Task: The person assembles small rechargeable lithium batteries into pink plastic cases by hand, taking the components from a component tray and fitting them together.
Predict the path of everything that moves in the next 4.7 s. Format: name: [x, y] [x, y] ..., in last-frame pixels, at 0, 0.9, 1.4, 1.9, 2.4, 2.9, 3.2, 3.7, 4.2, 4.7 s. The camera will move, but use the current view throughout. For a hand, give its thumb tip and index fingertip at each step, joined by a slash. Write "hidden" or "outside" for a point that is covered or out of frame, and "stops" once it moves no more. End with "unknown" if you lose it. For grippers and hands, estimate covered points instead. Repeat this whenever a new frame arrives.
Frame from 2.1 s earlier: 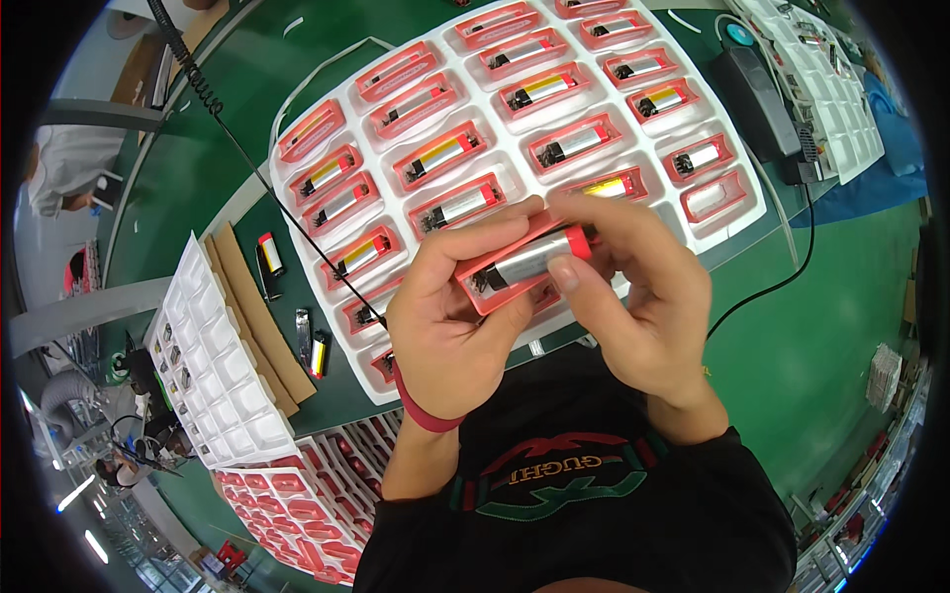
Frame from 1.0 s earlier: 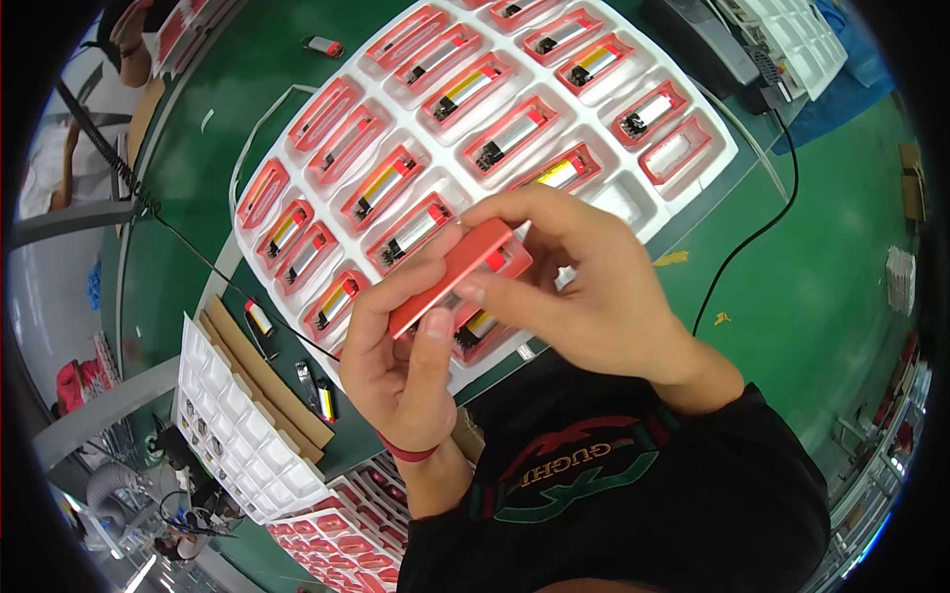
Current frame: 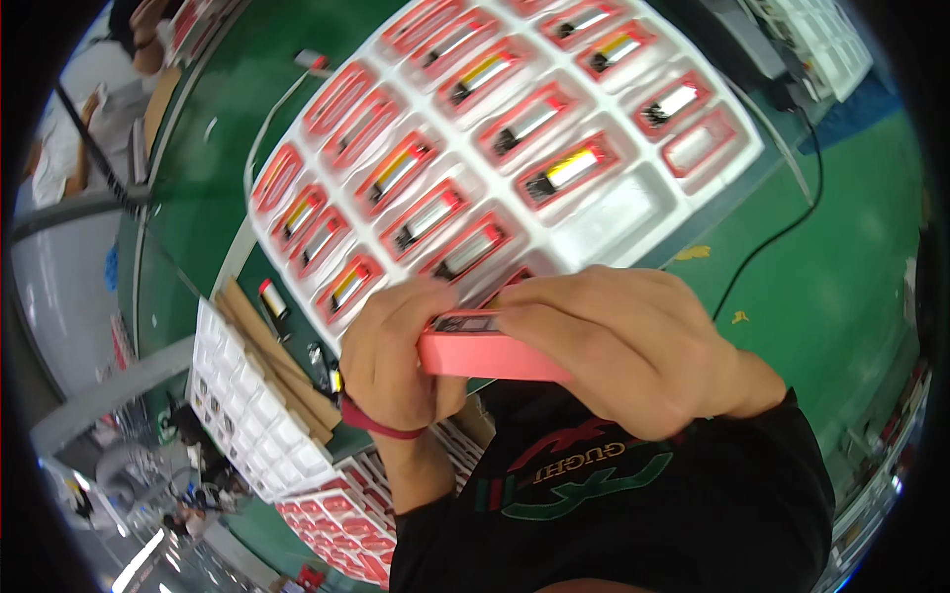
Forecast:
pink plastic case: [496, 348] [593, 247] [604, 235] [615, 222] [625, 210] stops
silver battery with red end and circuit board: [472, 322] hidden hidden hidden [605, 209] stops
silver battery with red end and circuit board: [310, 59] [310, 59] [385, 121] [494, 224] [597, 337] [453, 377] [395, 318] [450, 308] [527, 294] [805, 124]
left hand: [469, 324]/[433, 296] [264, 102]/[252, 110] [245, 109]/[241, 113] [272, 203]/[249, 166] [546, 331]/[530, 307] [436, 413]/[397, 400] [367, 367]/[339, 348] [399, 352]/[370, 342] [471, 326]/[465, 320] [634, 218]/[637, 179]
right hand: [549, 345]/[532, 308] [608, 262]/[598, 235] [575, 238]/[574, 211] [604, 272]/[629, 198] [630, 396]/[624, 339] [472, 381]/[437, 352] [403, 335]/[371, 297] [472, 314]/[430, 272] [565, 292]/[538, 260] [840, 155]/[822, 121]

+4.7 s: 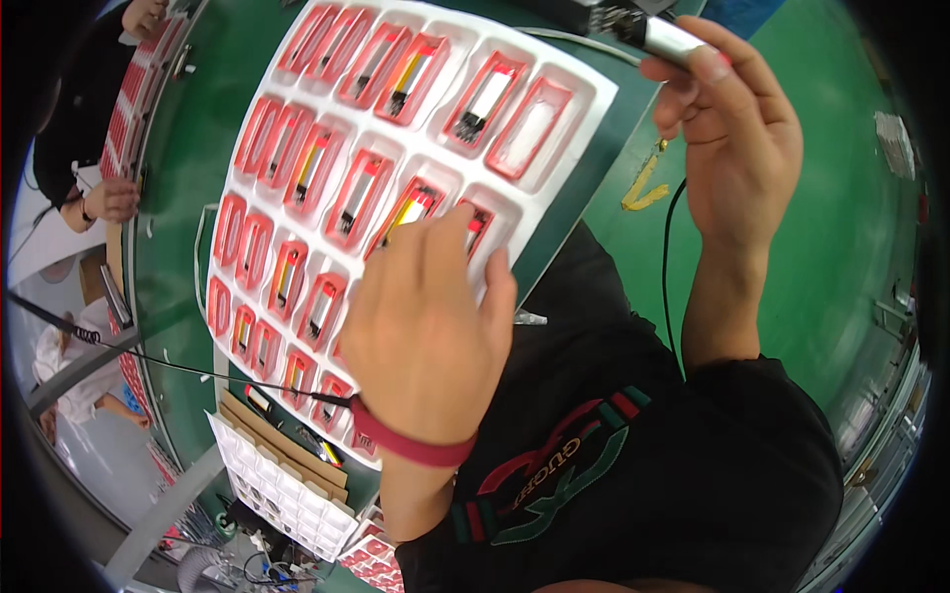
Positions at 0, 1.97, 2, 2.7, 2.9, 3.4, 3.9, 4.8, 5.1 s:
pink plastic case: [530, 129] [304, 383] [305, 388] [305, 390] [298, 378] [335, 357] [304, 431] [331, 445] [377, 433]
silver battery with red end and circuit board: [661, 37] [329, 378] [332, 379] [326, 361] [322, 353] [311, 372] [301, 389] [328, 414] [363, 409]
left hand: [479, 253]/[458, 220] [343, 402]/[262, 393] [347, 402]/[268, 396] [337, 402]/[277, 408] [331, 400]/[271, 405] [344, 382]/[306, 344] [300, 402]/[235, 396] [330, 405]/[287, 410] [368, 421]/[336, 409]
right hand: [717, 56]/[677, 23] [327, 422]/[278, 357] [332, 417]/[283, 360] [323, 370]/[272, 338] [317, 369]/[281, 308] [369, 364]/[317, 320] [354, 417]/[284, 427] [346, 428]/[293, 440] [403, 431]/[345, 428]

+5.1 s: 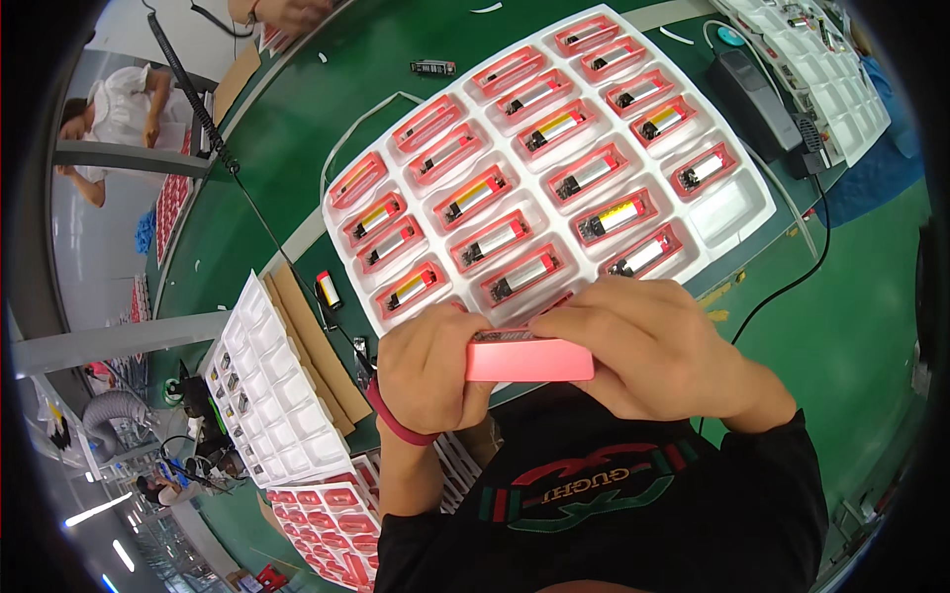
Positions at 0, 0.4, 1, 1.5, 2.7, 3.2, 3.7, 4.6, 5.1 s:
pink plastic case: [643, 255] [643, 255] [643, 255] [643, 255] [534, 193] [302, 153] [279, 180] [216, 256] hidden
silver battery with red end and circuit board: [644, 256] [644, 256] [644, 256] [644, 256] [534, 193] [293, 155] [269, 178] hidden hidden
pink plastic case: [528, 357] [514, 337] [723, 199] [723, 205] [669, 111] [362, 64] [328, 120] [234, 216] hidden
silver battery with red end and circuit board: [508, 335] [507, 314] [653, 242] [717, 208] [672, 107] [365, 62] [332, 117] hidden hidden
white tray of pink cases with batteries: [530, 190] [530, 190] [530, 190] [537, 198] [411, 142] [259, 147] [250, 175] [197, 230] [197, 230]
left hand: [492, 352]/[480, 322] [483, 301]/[474, 242] [353, 313]/[347, 298] [356, 303]/[350, 302] [212, 220]/[210, 240] [153, 214]/[148, 226] [160, 225]/[155, 237] [205, 433]/[202, 431] [283, 555]/[280, 553]
right hand: [569, 360]/[547, 325] [553, 350]/[550, 318] [734, 212]/[732, 195] [731, 202]/[730, 166] outside outside [304, 57]/[314, 54] [396, 322]/[394, 313] [463, 509]/[464, 495]

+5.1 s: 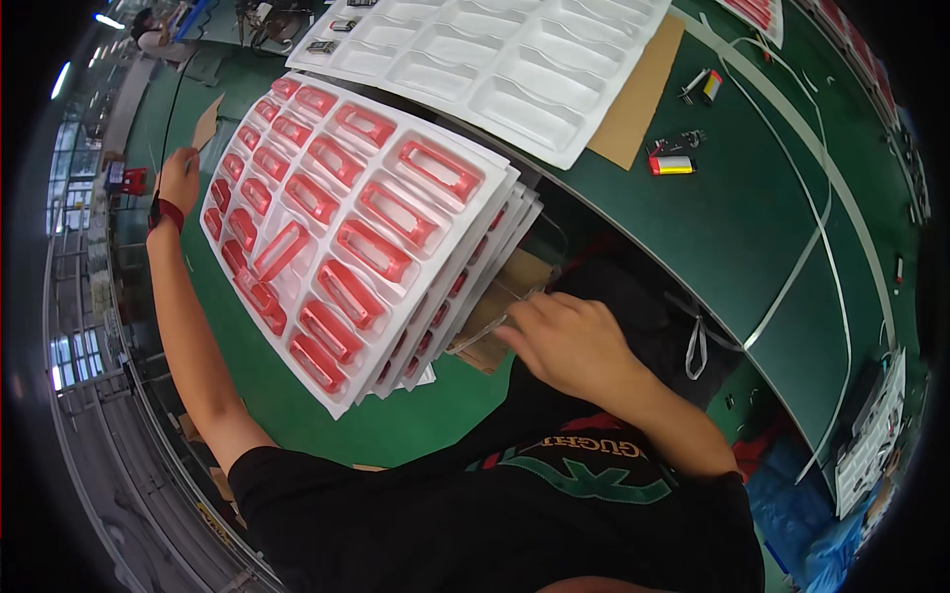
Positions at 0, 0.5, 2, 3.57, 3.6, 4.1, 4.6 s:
white tray of empty pink cases: [330, 222] [324, 207] [828, 137] [801, 260] stops
silver and yellow battery with red end: hidden hidden hidden outside outside [707, 150] [804, 208]
left hand: [197, 152]/[194, 148] [192, 158]/[196, 158] outside outside outside [708, 147]/[725, 135] [721, 81]/[709, 66]
right hand: [510, 330]/[525, 318] [387, 285]/[412, 306] unknown

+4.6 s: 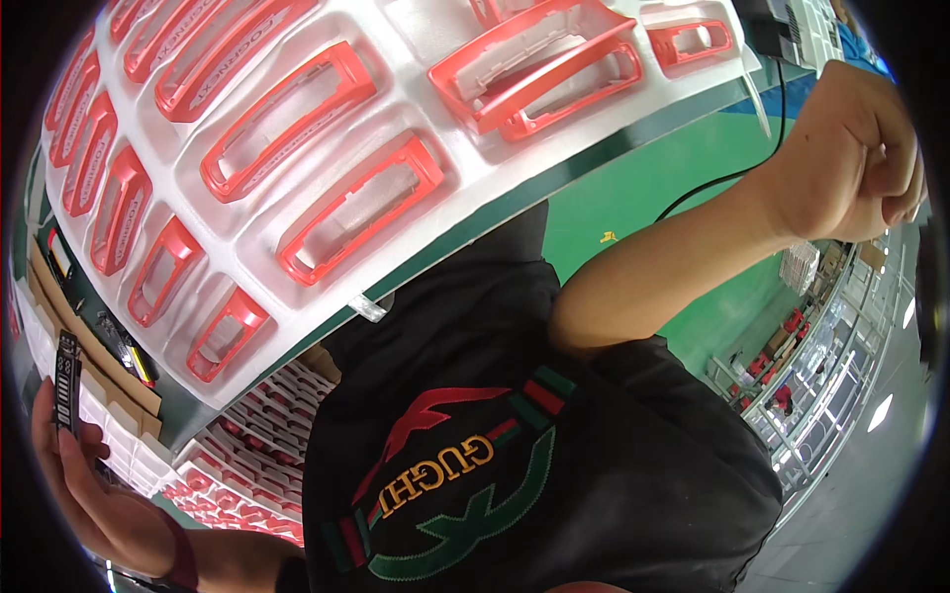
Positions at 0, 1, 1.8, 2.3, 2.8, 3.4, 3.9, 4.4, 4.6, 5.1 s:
silver and yellow battery with red end: [67, 382] outside [424, 325] [294, 294] [371, 334] [266, 216] [266, 62] outside hidden hidden
left hand: [58, 428]/[45, 373] [489, 80]/[406, 43] [321, 313]/[323, 306] [267, 309]/[248, 306] [324, 326]/[275, 303] [177, 313]/[92, 228] unknown

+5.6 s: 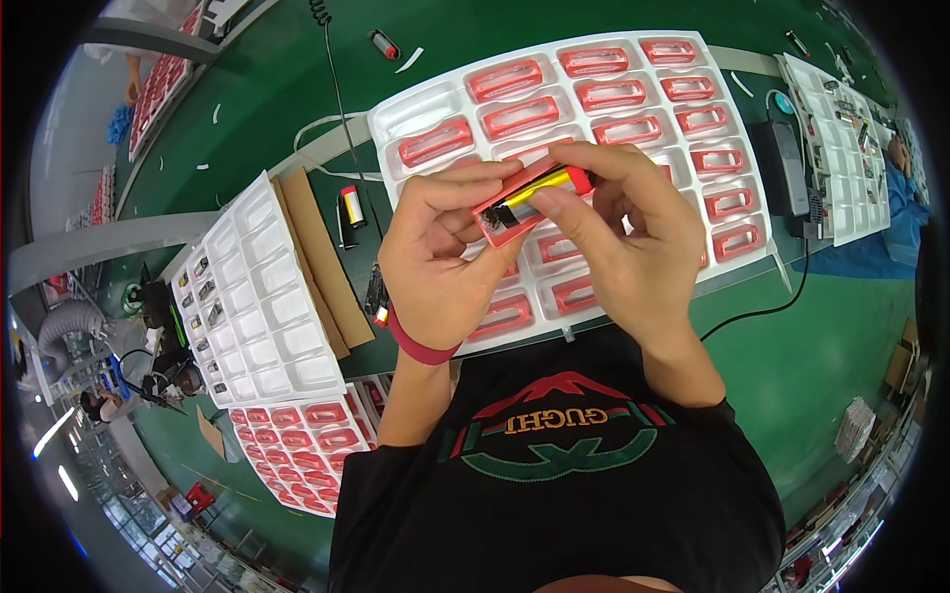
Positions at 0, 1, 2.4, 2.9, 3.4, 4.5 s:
silver and yellow battery with red end: [536, 199] [522, 176] hidden [564, 262] [542, 216] [513, 201]
pink plastic case: [528, 199] [512, 175] [557, 231] [586, 297] [552, 246] [510, 204]
left hand: [528, 230]/[490, 188] [472, 202]/[458, 180] [518, 238]/[497, 174] [547, 281]/[499, 201] [528, 223]/[522, 182] [497, 247]/[433, 141]
right hand: [541, 205]/[558, 160] [523, 193]/[587, 144] [588, 239]/[607, 204] [606, 306]/[636, 262] [594, 258]/[615, 229] [548, 265]/[532, 167]

